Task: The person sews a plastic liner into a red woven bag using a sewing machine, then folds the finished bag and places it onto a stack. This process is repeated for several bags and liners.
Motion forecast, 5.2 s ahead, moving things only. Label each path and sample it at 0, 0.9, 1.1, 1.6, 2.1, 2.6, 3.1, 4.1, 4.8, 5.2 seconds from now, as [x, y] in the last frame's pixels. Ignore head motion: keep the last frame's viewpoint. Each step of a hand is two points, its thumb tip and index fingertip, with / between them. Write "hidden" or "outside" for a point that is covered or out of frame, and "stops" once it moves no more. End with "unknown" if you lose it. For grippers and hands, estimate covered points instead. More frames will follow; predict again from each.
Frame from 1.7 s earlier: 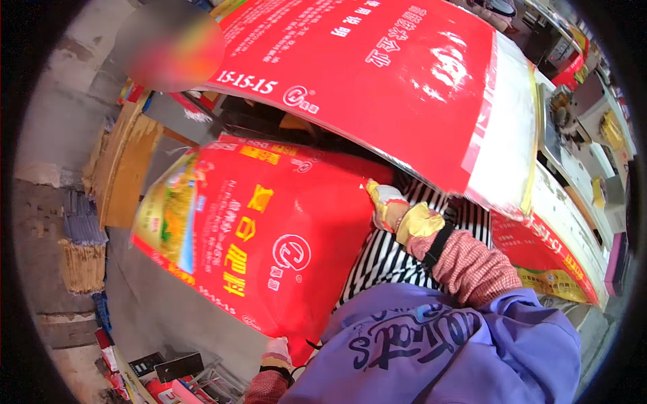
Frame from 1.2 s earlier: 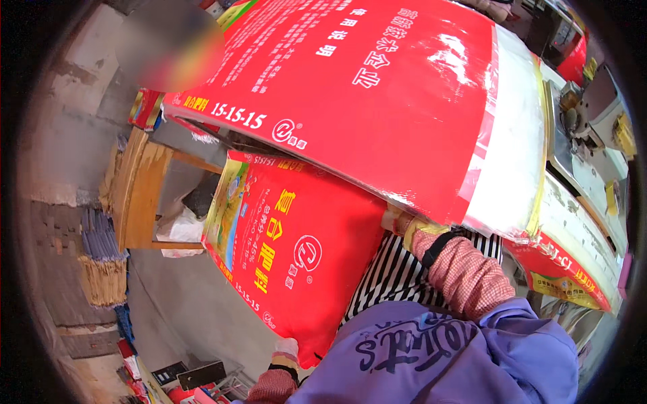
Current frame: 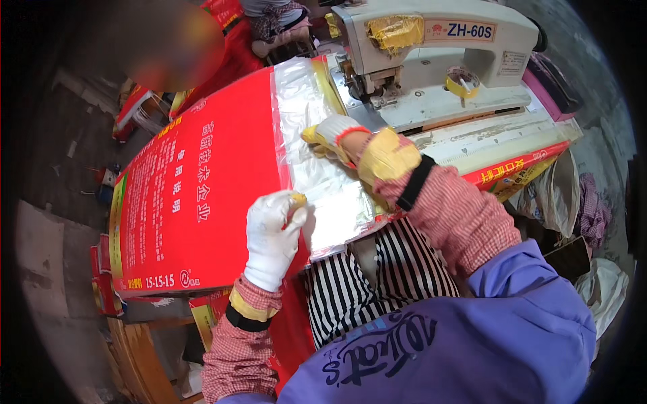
red woven bag with plastic liner: [217, 187] [216, 183] [208, 189] [218, 195] [214, 207] [204, 197] [214, 234] [230, 175] [228, 196] [253, 234]
left hand: [302, 212]/[296, 204] [270, 208]/[274, 201] [264, 158]/[262, 155] [173, 145]/[174, 150] [200, 198]/[194, 194] [252, 215]/[248, 192] [247, 110]/[246, 109] outside outside [296, 50]/[292, 45]
right hand: [298, 140]/[315, 149] [294, 137]/[309, 138] [268, 128]/[275, 140] [287, 133]/[292, 115] [257, 254]/[262, 251] [242, 171]/[242, 166] [214, 190]/[221, 193] [365, 220]/[364, 213] [330, 201]/[324, 193] [354, 208]/[352, 196]

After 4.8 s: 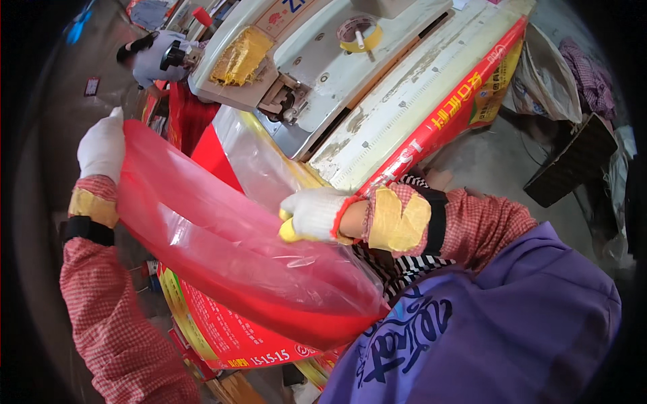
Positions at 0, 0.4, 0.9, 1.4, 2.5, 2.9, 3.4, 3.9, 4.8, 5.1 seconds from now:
red woven bag with plastic liner: [238, 252] [270, 260] [302, 241] [302, 233] [240, 176] [230, 181] [244, 193] [244, 200] [201, 213] [225, 182]
left hand: [108, 132]/[109, 125] [200, 117]/[196, 114] [254, 129]/[254, 124] [259, 139]/[261, 140] [274, 275]/[249, 237] [283, 253]/[257, 242] [361, 321]/[353, 319] [362, 318]/[352, 313] [334, 299]/[317, 292] [213, 239]/[197, 219]
right hand: [283, 241]/[283, 230] [295, 244]/[294, 230] [405, 226]/[390, 208] [422, 238]/[404, 218] [295, 153]/[293, 149] [286, 151]/[286, 145] [316, 179]/[308, 179] [308, 189]/[303, 165] [266, 191]/[273, 194] [284, 195]/[277, 198]

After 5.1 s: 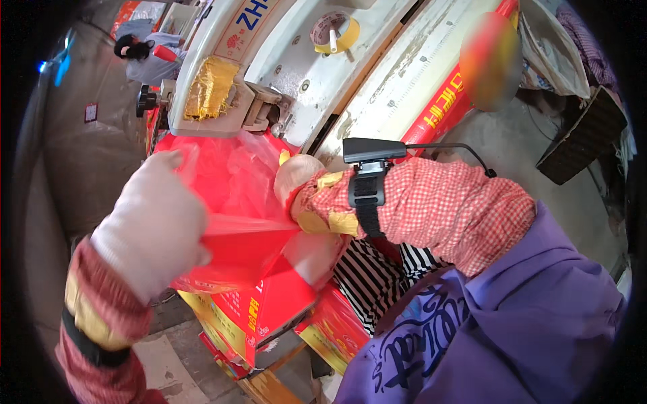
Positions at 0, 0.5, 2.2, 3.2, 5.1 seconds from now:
red woven bag with plastic liner: [227, 202] [197, 181] [233, 246] [229, 247] [207, 195]
left hand: [214, 270]/[198, 253] [286, 287]/[259, 278] [325, 318]/[307, 301] [301, 342]/[281, 315] [327, 245]/[318, 250]
right hand: [291, 201]/[285, 205] [276, 221]/[271, 214] [292, 218]/[286, 213] [296, 264]/[289, 255] [298, 170]/[302, 160]

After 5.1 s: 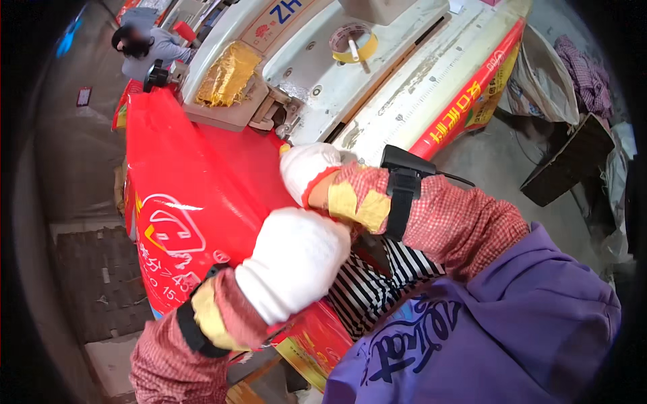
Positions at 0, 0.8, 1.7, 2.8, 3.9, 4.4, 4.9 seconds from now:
red woven bag with plastic liner: [202, 192] [147, 215] [223, 305] [252, 332] [305, 389] [336, 366] [321, 363]
left hand: [334, 252]/[323, 256] [198, 294]/[194, 287] [270, 385]/[273, 374] [166, 264]/[156, 257] outside [420, 383]/[422, 386] [386, 386]/[379, 396]
right hand: [295, 177]/[300, 167] [250, 209]/[236, 196] [256, 190]/[256, 161] [283, 185]/[292, 177] [265, 338]/[273, 331] [322, 279]/[331, 284] [321, 276]/[318, 282]

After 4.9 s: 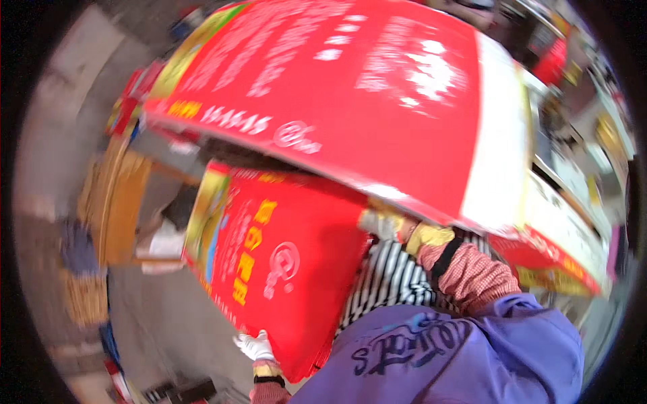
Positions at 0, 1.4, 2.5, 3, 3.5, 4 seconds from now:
red woven bag with plastic liner: [273, 258] [452, 300] [452, 300] hidden hidden hidden
red woven bag with plastic liner: [339, 91] [319, 78] [319, 86] [286, 110] [282, 123] [275, 122]
left hand: [263, 331]/[245, 332] [458, 203]/[469, 199] [431, 56]/[426, 53] [370, 285]/[375, 288] [498, 59]/[512, 45] [482, 36]/[481, 33]
right hand: [378, 198]/[377, 201] [516, 153]/[493, 159] [422, 209]/[416, 197] [469, 73]/[464, 73] [438, 77]/[443, 64] [405, 126]/[387, 94]

